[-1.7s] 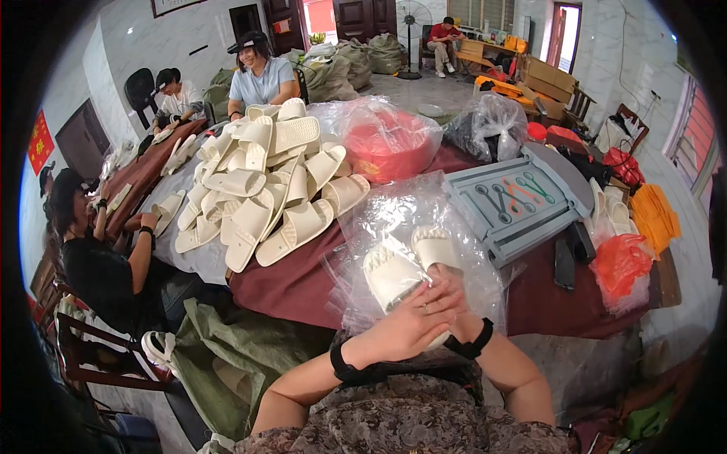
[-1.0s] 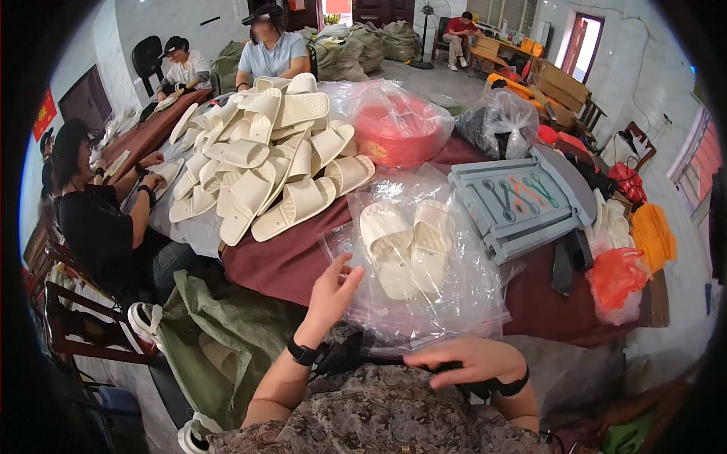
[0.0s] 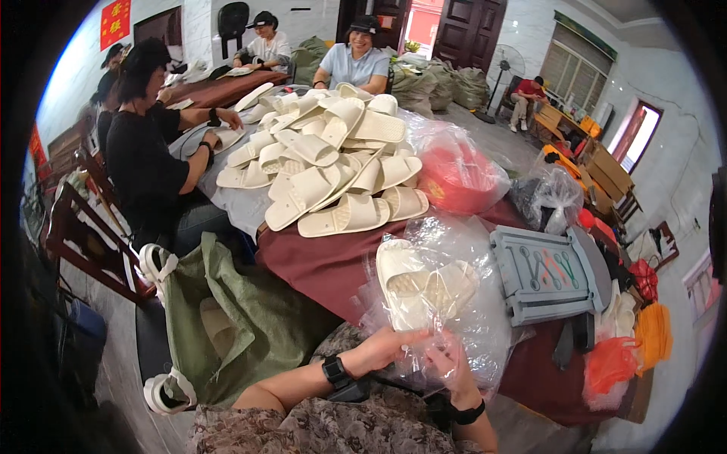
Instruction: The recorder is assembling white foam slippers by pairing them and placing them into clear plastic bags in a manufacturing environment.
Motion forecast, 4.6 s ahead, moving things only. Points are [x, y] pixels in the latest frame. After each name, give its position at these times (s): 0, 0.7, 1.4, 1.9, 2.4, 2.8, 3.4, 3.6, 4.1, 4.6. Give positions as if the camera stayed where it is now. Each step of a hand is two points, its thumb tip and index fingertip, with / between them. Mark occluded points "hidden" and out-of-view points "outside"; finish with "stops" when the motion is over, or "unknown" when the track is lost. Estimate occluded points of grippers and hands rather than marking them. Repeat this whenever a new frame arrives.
pair of white foam slippers: [423, 289] [192, 195] [226, 327] [215, 323] hidden hidden hidden hidden hidden hidden
clear plastic bag: [423, 301] [193, 220] [224, 318] [215, 321] hidden hidden hidden hidden hidden hidden
white foam slipper: [304, 195] [304, 195] [304, 195] [304, 195] [304, 195] [303, 193] [344, 172] [391, 192] [403, 272] [401, 275]
white foam slipper: hidden hidden hidden hidden hidden hidden [367, 169] [416, 189] [432, 306] [429, 304]
left hand: [423, 333]/[427, 331] [184, 254]/[168, 229] [216, 325]/[213, 327] [225, 351]/[218, 349] [226, 290]/[221, 290] [313, 201]/[293, 195] [348, 172]/[345, 167] [394, 199]/[395, 188] [429, 302]/[428, 287] [388, 299]/[371, 273]
right hand: [427, 349]/[427, 328] [444, 347]/[461, 325] [438, 346]/[457, 323] stops

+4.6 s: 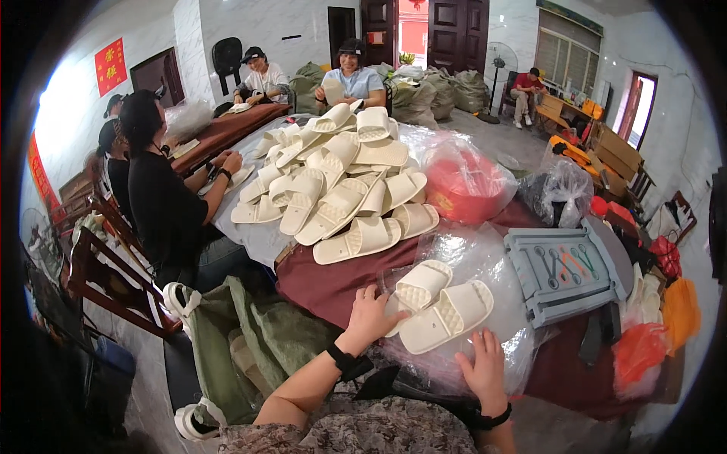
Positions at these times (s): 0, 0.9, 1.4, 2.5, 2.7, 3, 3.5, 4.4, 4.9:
white foam slipper: [416, 292] [413, 297] [464, 281] [430, 317] [411, 305] [350, 256] [333, 229] [323, 244] [326, 239]
white foam slipper: [446, 317] [449, 318] [517, 310] [441, 318] [400, 298] [334, 254] [319, 229] [301, 242] [297, 239]
left hand: [406, 316]/[387, 294] [408, 315]/[390, 301] [447, 299]/[449, 289] [425, 326]/[412, 309] [401, 324]/[390, 303] [343, 281]/[326, 262] [346, 259]/[324, 236] [322, 264]/[286, 238] [317, 287]/[284, 259]
right hand: [457, 360]/[477, 337] [463, 330]/[482, 309] [541, 320]/[552, 295] [453, 332]/[463, 307] [453, 337]/[463, 308] [514, 325]/[518, 311] [505, 334]/[514, 315] [515, 354]/[516, 333] [487, 360]/[483, 341]

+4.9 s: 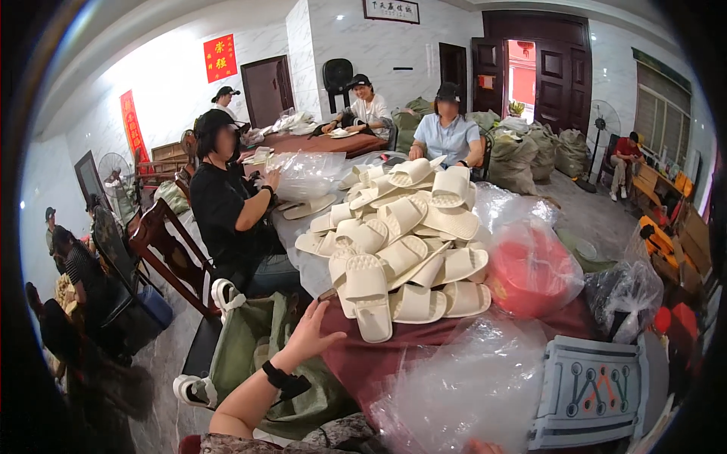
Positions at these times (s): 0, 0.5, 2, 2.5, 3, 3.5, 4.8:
stack of clear plastic bags: [307, 176] [307, 176] [307, 176] [416, 253] [426, 272] [587, 309] [510, 387]
left hand: [343, 336]/[324, 300] [348, 295]/[348, 277] [272, 195]/[254, 170] [387, 264]/[388, 233] [411, 329]/[420, 274] [497, 394]/[509, 302] [428, 407]/[442, 393]
right hand: outside/[473, 443] outside/[481, 444] [434, 376]/[431, 368] [415, 273]/[407, 260] [437, 287]/[430, 265] [553, 373]/[536, 320] [447, 411]/[475, 388]

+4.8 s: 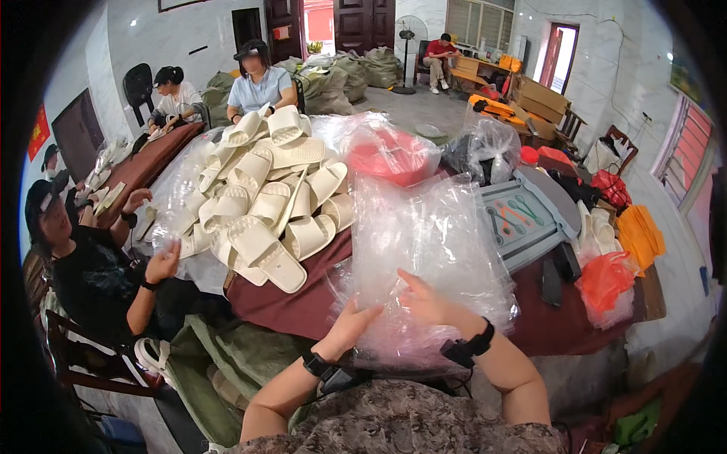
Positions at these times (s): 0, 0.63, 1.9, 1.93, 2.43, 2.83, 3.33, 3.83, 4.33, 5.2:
stack of clear plastic bags: [426, 259] [416, 261] [415, 267] [416, 269] [421, 272] [417, 274] [403, 281] [392, 288] [329, 296] [377, 292]
left hand: [381, 306]/[380, 290] [283, 291]/[248, 239] [442, 294]/[448, 278] [443, 296]/[449, 277] [395, 283]/[376, 251] [371, 268]/[344, 242] [334, 266]/[338, 275] [315, 285]/[315, 284] [299, 307]/[298, 296] [312, 304]/[306, 287]
right hand: [398, 299]/[402, 268] [404, 310]/[413, 271] [418, 351]/[417, 341] [418, 356]/[414, 345] [421, 295]/[435, 279] [445, 267]/[478, 232] [416, 280]/[456, 248] [417, 285]/[461, 255] [361, 342]/[389, 282] [444, 252]/[437, 261]

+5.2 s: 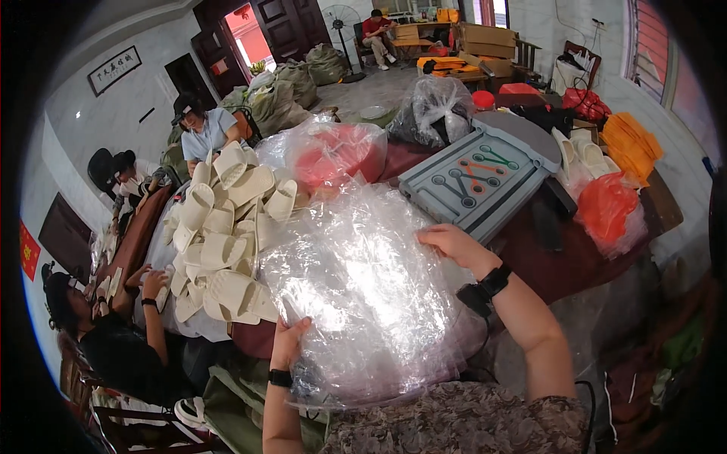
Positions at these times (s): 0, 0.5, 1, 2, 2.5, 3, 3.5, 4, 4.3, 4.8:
stack of clear plastic bags: [358, 295] [370, 294] [382, 290] [365, 299] [365, 292] [367, 294] [362, 304] [369, 295] [381, 295] [377, 297]
clear plastic bag: [398, 267] [457, 180] [405, 126] [366, 244] hidden hidden hidden hidden hidden hidden
left hand: [308, 322]/[299, 307] [312, 311]/[304, 295] [322, 304]/[315, 288] [326, 305]/[319, 293] [310, 295]/[316, 291] [316, 298]/[317, 293] [307, 303]/[310, 297] [324, 307]/[321, 293] [325, 313]/[322, 301] [313, 310]/[315, 304]
right hand: [416, 234]/[415, 245] [520, 154]/[508, 144] [498, 169]/[462, 144] [411, 203]/[404, 195] [411, 247]/[407, 234] [401, 263]/[391, 252] [388, 266]/[384, 249] [396, 248]/[407, 226] [442, 222]/[462, 200] [401, 323]/[382, 301]

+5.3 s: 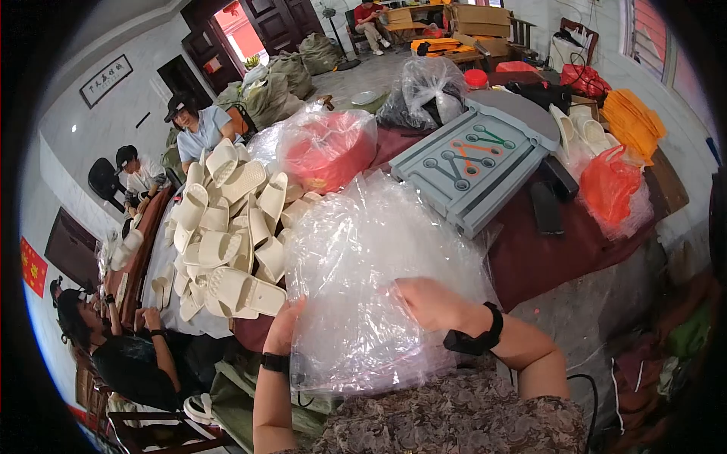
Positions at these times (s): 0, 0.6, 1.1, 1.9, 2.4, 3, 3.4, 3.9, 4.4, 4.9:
stack of clear plastic bags: [363, 293] [353, 310] [351, 319] [328, 245] [392, 247] [374, 247] [373, 262] [389, 257] [384, 278] [389, 270]
clear plastic bag: hidden hidden hidden hidden hidden [344, 228] [359, 247] [419, 86] [271, 165] [303, 261]
left hand: [304, 298]/[312, 296] [302, 324]/[304, 313] [297, 332]/[292, 317] [260, 279]/[249, 255] [336, 253]/[331, 237] [325, 263]/[306, 243] [317, 297]/[321, 274] [333, 248]/[328, 217] [368, 257]/[370, 228] [344, 279]/[342, 257]
right hand: [397, 302]/[390, 295] [382, 298]/[393, 253] [371, 291]/[395, 262] [400, 281]/[399, 183] [447, 221]/[456, 186] [429, 201]/[408, 191] [434, 200]/[427, 195] [497, 122]/[473, 105] [305, 197]/[279, 186] [333, 223]/[327, 218]

